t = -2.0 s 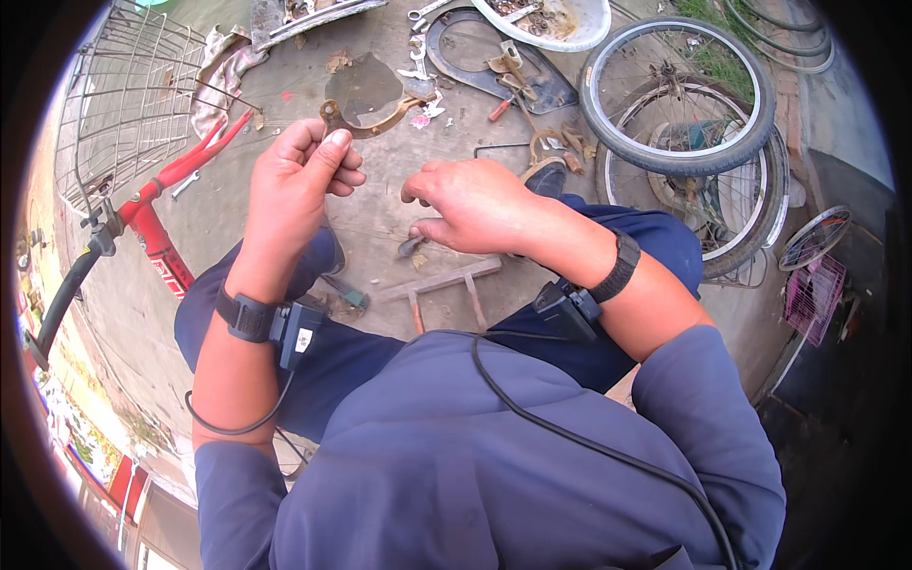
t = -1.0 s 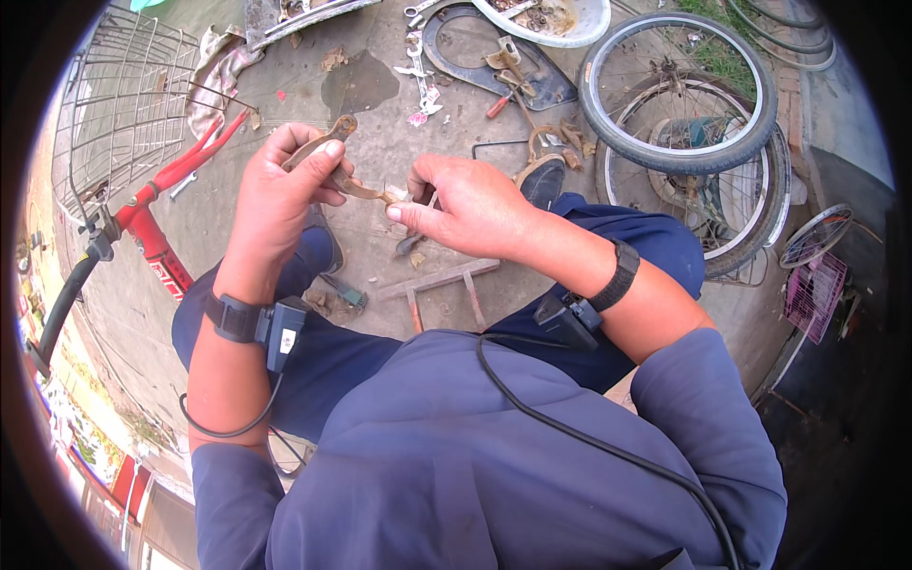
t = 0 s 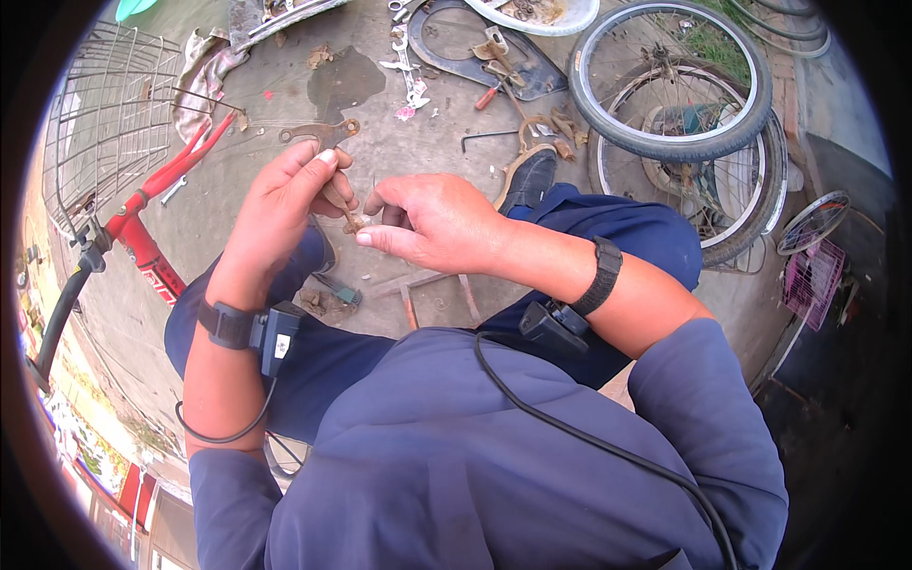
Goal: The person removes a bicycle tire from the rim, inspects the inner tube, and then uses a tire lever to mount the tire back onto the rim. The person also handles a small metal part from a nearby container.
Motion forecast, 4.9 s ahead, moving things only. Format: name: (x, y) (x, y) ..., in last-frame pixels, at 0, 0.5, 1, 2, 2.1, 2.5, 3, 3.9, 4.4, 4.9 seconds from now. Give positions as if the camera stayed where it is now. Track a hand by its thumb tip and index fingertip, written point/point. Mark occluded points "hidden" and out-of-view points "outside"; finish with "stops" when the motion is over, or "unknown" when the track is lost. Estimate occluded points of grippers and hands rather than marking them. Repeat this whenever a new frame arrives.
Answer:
rusty Y-shaped brake caliper arm: (328, 151) (313, 146) (307, 139) (305, 140) (303, 136) (320, 123) (406, 152) (390, 155) (375, 122) (345, 133)
rusty C-shaped brake caliper arm: (534, 125) (534, 125) (534, 125) (529, 134) (529, 131) (493, 72) (429, 65) (364, 102) (412, 79) (401, 95)
left hand: (331, 153)/(348, 168) (312, 146)/(327, 157) (325, 159)/(330, 144) (303, 150)/(326, 145) (303, 144)/(326, 140) (312, 137)/(334, 124) (380, 172)/(404, 172) (371, 159)/(395, 165) (361, 145)/(386, 134) (343, 129)/(364, 115)
right hand: (366, 244)/(381, 216) (380, 263)/(383, 234) (434, 177)/(444, 161) (541, 131)/(540, 124) (541, 129)/(540, 122) (501, 82)/(506, 80) (450, 88)/(436, 75) (389, 103)/(388, 94) (420, 63)/(408, 54) (429, 89)/(418, 75)

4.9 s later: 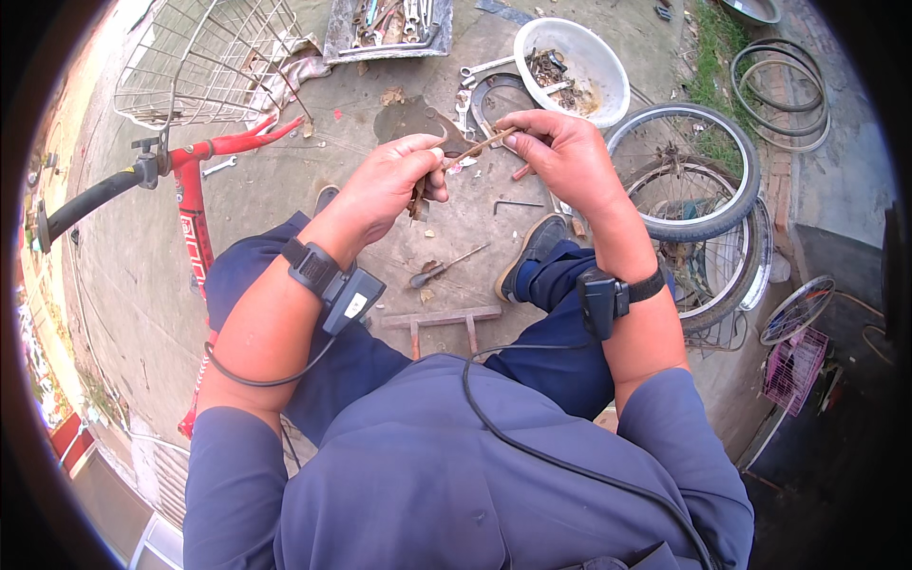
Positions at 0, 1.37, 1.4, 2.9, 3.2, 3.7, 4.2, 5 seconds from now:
rusty Y-shaped brake caliper arm: (433, 157) (435, 130) (435, 131) (457, 140) (459, 141) (456, 148) (461, 150) (446, 158)
rusty C-shaped brake caliper arm: (494, 138) (517, 130) (517, 130) (498, 129) (499, 129) (496, 136) (496, 139) (490, 145)
left hand: (437, 152)/(448, 149) (432, 132)/(438, 124) (432, 131)/(438, 124) (448, 141)/(442, 114) (447, 140)/(447, 119) (435, 111)/(444, 137) (440, 117)/(441, 143) (442, 114)/(439, 149)
right hand: (507, 142)/(499, 130) (521, 114)/(505, 118) (519, 115)/(504, 118) (492, 135)/(489, 128) (496, 134)/(492, 127) (491, 142)/(488, 134) (491, 145)/(489, 133) (486, 154)/(485, 142)

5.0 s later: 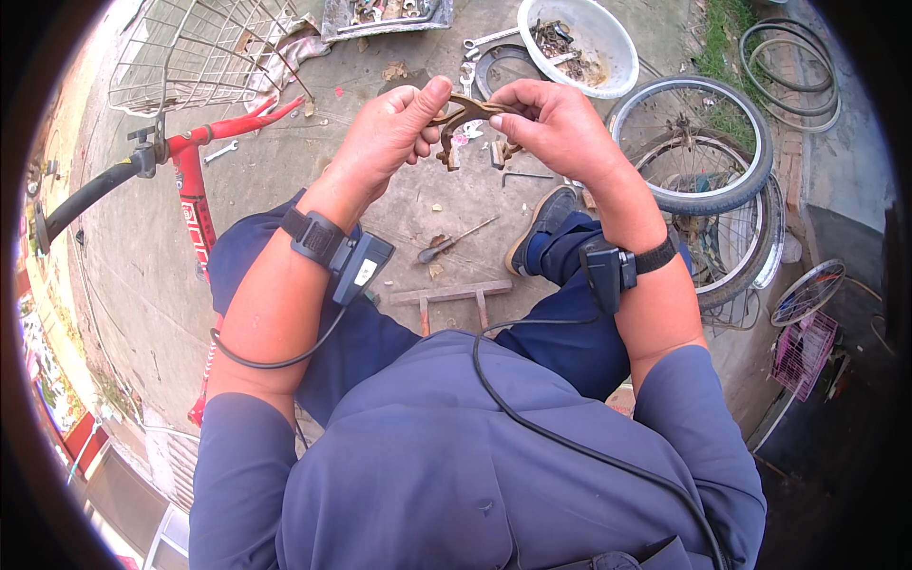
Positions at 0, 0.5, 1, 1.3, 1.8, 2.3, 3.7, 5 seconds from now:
rusty Y-shaped brake caliper arm: (450, 125) (464, 126) (453, 125) (452, 124) (460, 124) (453, 125) (449, 146) (487, 125)
rusty C-shaped brake caliper arm: (496, 111) (496, 111) (495, 113) (495, 112) (494, 111) (491, 108) (489, 135) (523, 121)
left hand: (445, 80)/(442, 118) (444, 88)/(439, 116) (444, 83)/(441, 116) (446, 80)/(438, 120) (440, 82)/(437, 117) (432, 78)/(440, 110) (447, 96)/(439, 128) (417, 121)/(422, 146)
right hand: (492, 121)/(491, 109) (493, 121)/(491, 108) (496, 123)/(491, 110) (493, 123)/(490, 112) (492, 121)/(491, 111) (491, 118)/(489, 110) (491, 146)/(477, 137) (523, 131)/(511, 126)

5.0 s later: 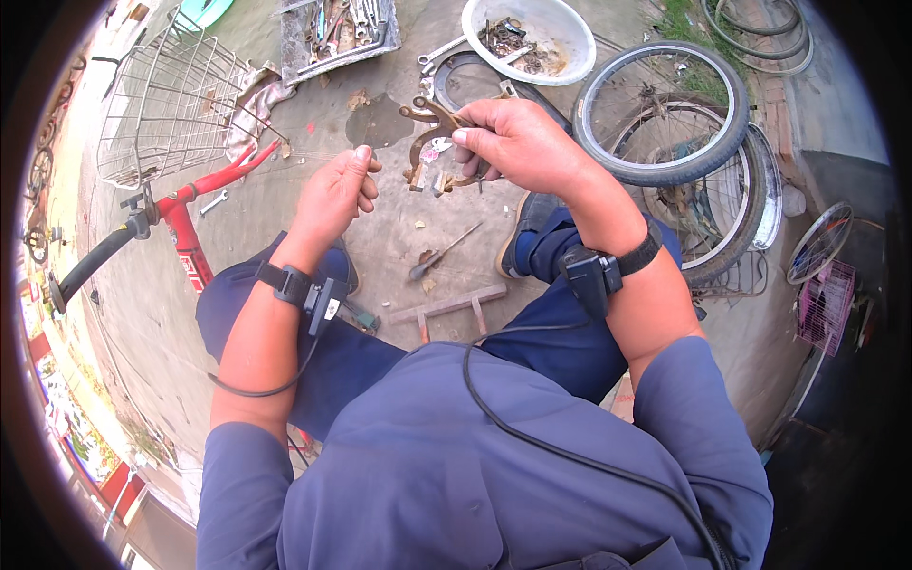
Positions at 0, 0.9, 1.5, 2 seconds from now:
rusty Y-shaped brake caliper arm: (422, 140) (423, 122) (426, 78) (466, 64)
rusty C-shaped brake caliper arm: (456, 127) (458, 119) (457, 78) (495, 76)
left hand: (364, 149)/(378, 171) (466, 325)/(460, 357) (463, 340)/(454, 367) (433, 351)/(426, 341)
right hand: (456, 137)/(448, 135) (459, 128)/(450, 121) (457, 81)/(450, 79) (504, 58)/(491, 67)

